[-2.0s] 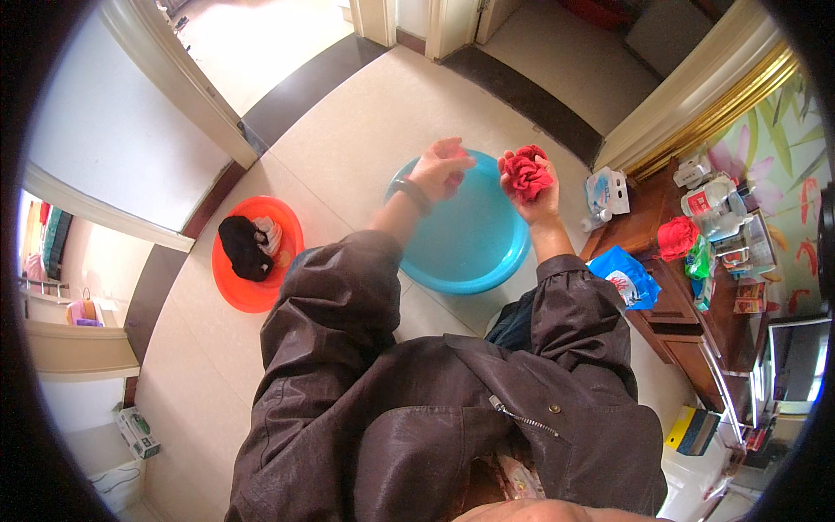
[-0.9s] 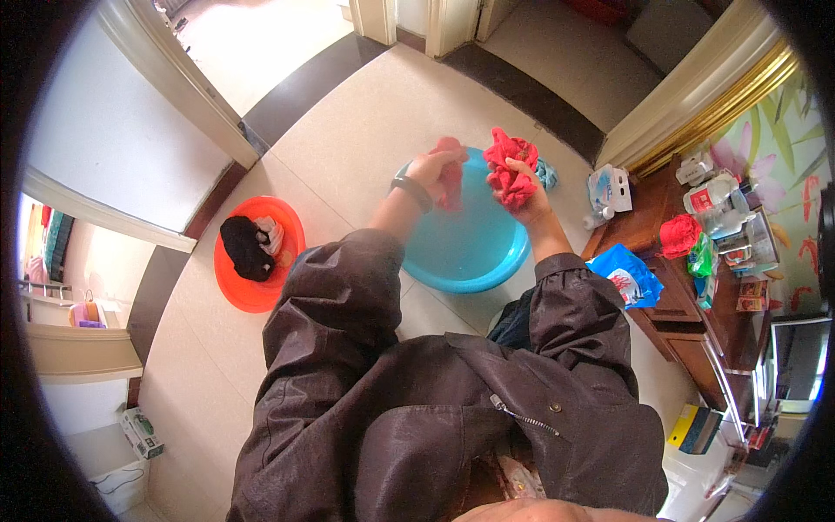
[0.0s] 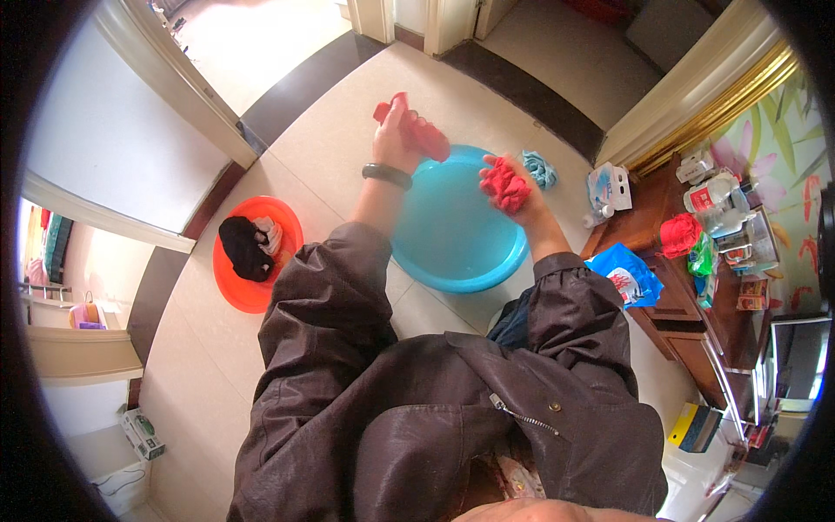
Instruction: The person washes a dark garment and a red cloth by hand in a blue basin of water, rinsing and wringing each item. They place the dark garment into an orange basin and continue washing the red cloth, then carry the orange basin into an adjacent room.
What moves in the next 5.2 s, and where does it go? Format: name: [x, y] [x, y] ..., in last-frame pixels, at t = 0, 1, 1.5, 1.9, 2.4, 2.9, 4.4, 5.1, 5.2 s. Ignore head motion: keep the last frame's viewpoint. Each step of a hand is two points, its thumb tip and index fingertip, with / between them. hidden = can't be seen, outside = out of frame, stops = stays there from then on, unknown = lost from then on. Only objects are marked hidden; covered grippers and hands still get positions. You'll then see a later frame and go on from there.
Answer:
red cloth: [502, 183] [453, 162] [473, 176] [496, 177] [483, 178] [457, 170] [470, 179] [470, 158] [468, 158]
left hand: [404, 103]/[411, 111] [436, 122]/[432, 129] [454, 147]/[451, 145] [491, 188]/[501, 156] [483, 159]/[479, 156] [462, 148]/[455, 137] [486, 172]/[486, 162] [463, 129]/[464, 126] [456, 124]/[457, 120]
right hand: [504, 160]/[486, 159] [484, 172]/[479, 169] [490, 166]/[484, 175] [507, 152]/[491, 152] [527, 145]/[500, 150] [475, 182]/[470, 180] [481, 173]/[492, 145] [448, 204]/[461, 162] [452, 202]/[458, 173]

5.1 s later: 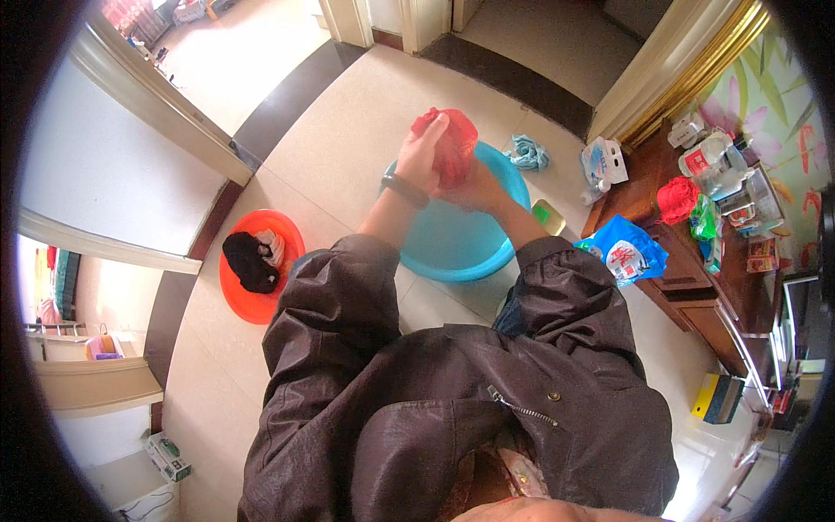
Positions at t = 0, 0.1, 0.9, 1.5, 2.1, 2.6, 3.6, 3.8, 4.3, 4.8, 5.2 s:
red cloth: [453, 146] [451, 146] [471, 183] [447, 166] [490, 161] [460, 174] [485, 152] [456, 176] [448, 176] [471, 154] [460, 184]
left hand: [441, 118]/[442, 116] [433, 114]/[435, 111] [460, 199]/[463, 171] [443, 147]/[442, 125] [419, 131]/[458, 104] [460, 133]/[473, 124] [444, 128]/[463, 107] [457, 138]/[473, 117] [441, 156]/[449, 156] [417, 100]/[461, 94] [440, 109]/[471, 85]
right hand: [437, 193]/[446, 152] [440, 192]/[445, 163] [467, 198]/[464, 186] [448, 162]/[436, 163] [491, 154]/[482, 179] [446, 205]/[437, 196] [496, 153]/[464, 159] [460, 182]/[435, 199] [434, 193]/[450, 179] [481, 143]/[454, 154] [497, 187]/[434, 201]

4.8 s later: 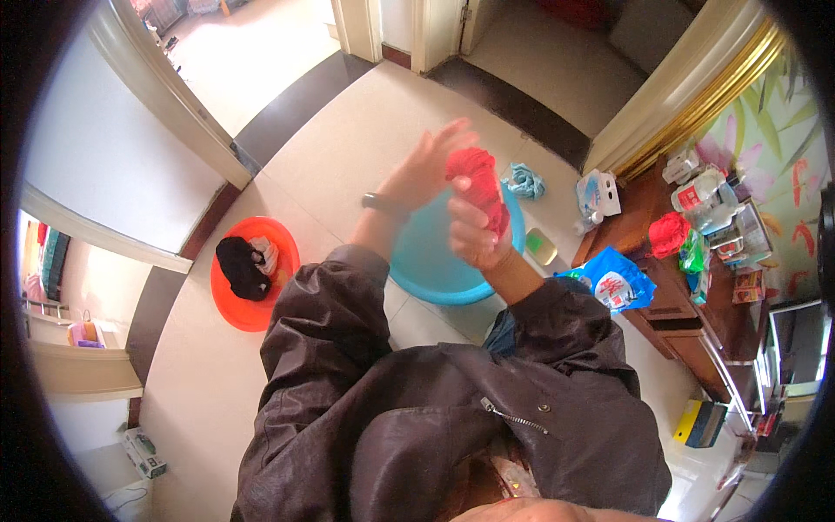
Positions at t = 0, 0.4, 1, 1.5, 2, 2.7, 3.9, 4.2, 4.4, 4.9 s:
red cloth: [479, 185] [472, 217] [438, 206] [436, 213] [471, 202] [471, 264] [451, 224] [460, 212] [447, 232] [451, 205]
left hand: [433, 128]/[474, 125] [460, 143]/[492, 122] [442, 172]/[454, 176] [430, 186]/[437, 183] [452, 203]/[470, 175] [461, 253]/[464, 249] [466, 247]/[462, 251] [470, 238]/[471, 241] [456, 245]/[435, 248] [447, 186]/[451, 190]
right hand: [488, 175]/[464, 185] [506, 221]/[446, 231] [427, 224]/[429, 224] [429, 223]/[440, 221] [479, 182]/[457, 202] [459, 269]/[460, 277] [451, 213]/[455, 209] [453, 206]/[460, 198] [444, 240]/[443, 209] [451, 200]/[441, 209]

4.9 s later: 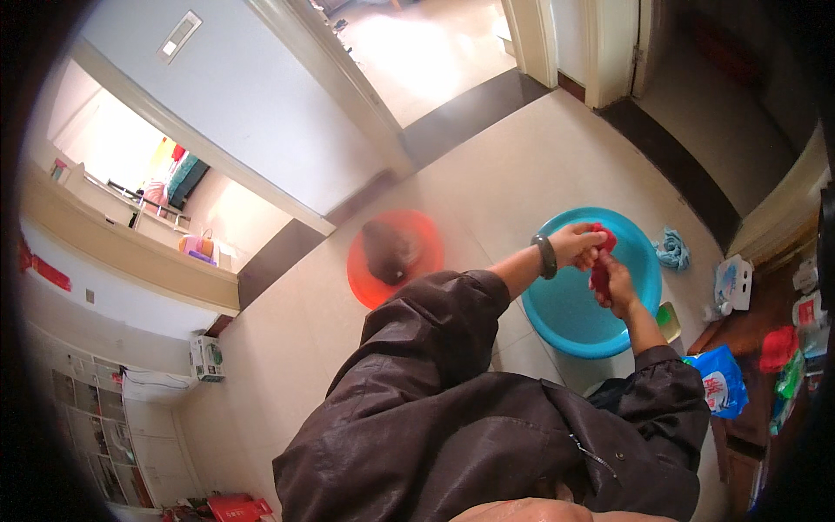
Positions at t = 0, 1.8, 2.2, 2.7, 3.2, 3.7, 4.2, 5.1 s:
red cloth: [601, 258] [593, 293] [603, 263] [604, 244] [582, 226] [597, 242] [630, 239] [605, 237]
left hand: [603, 239]/[605, 244] [596, 315]/[590, 315] [615, 286]/[592, 290] [615, 256]/[602, 265] [594, 261]/[584, 262] [598, 268]/[600, 252] [604, 254]/[594, 239] [582, 203]/[586, 203]
right hand: [603, 254]/[591, 259] [597, 283]/[601, 280] [603, 254]/[608, 248] [593, 237]/[602, 231] [610, 251]/[618, 242] [593, 271]/[584, 263] [613, 259]/[609, 242] [623, 250]/[616, 230]

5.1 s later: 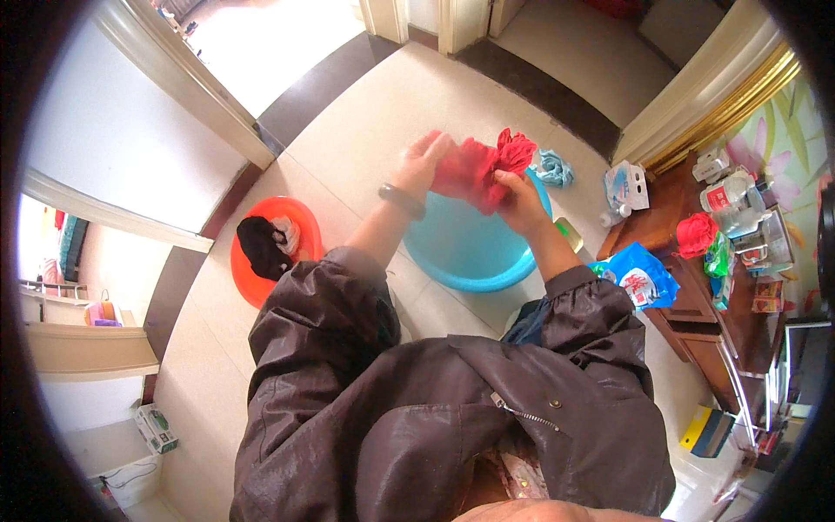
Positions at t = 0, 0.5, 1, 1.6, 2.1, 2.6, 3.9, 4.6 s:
red cloth: [476, 167] [487, 169] [442, 136] [405, 153] [511, 173] [514, 188] [603, 166] [575, 199]
orange basin with garments: [277, 252] [277, 252] [277, 252] [277, 252] [277, 252] [277, 252] [279, 246] [367, 69]
left hand: [444, 139]/[449, 139] [462, 148]/[460, 157] [382, 95]/[393, 98] [419, 114]/[410, 127] [519, 185]/[503, 171] [493, 146]/[472, 99] [284, 276]/[289, 273] [329, 137]/[347, 135]
right hand: [499, 175]/[487, 158] [497, 175]/[491, 159] [531, 155]/[529, 153] [512, 160]/[509, 160] [473, 199]/[486, 159] [519, 170]/[517, 160] [623, 146]/[625, 138] [569, 182]/[573, 172]

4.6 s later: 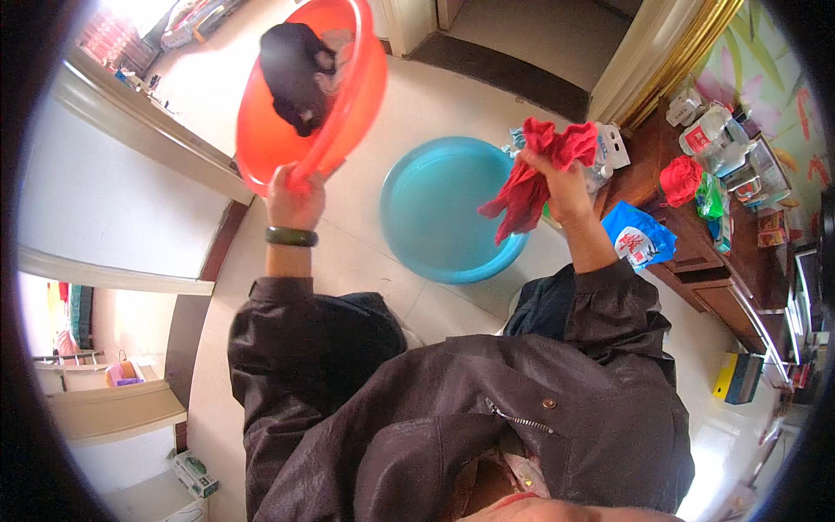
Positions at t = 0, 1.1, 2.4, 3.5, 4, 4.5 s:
red cloth: [540, 170] [517, 139] hidden hidden hidden hidden
orange basin with garments: [312, 91] [360, 88] hidden hidden hidden hidden
left hand: [290, 164]/[306, 158] [348, 174]/[353, 171] [69, 355]/[73, 352] [79, 89]/[81, 87] [112, 43]/[113, 44] [131, 23]/[130, 23]
right hand: [529, 154]/[532, 144] [518, 131]/[520, 129] unknown

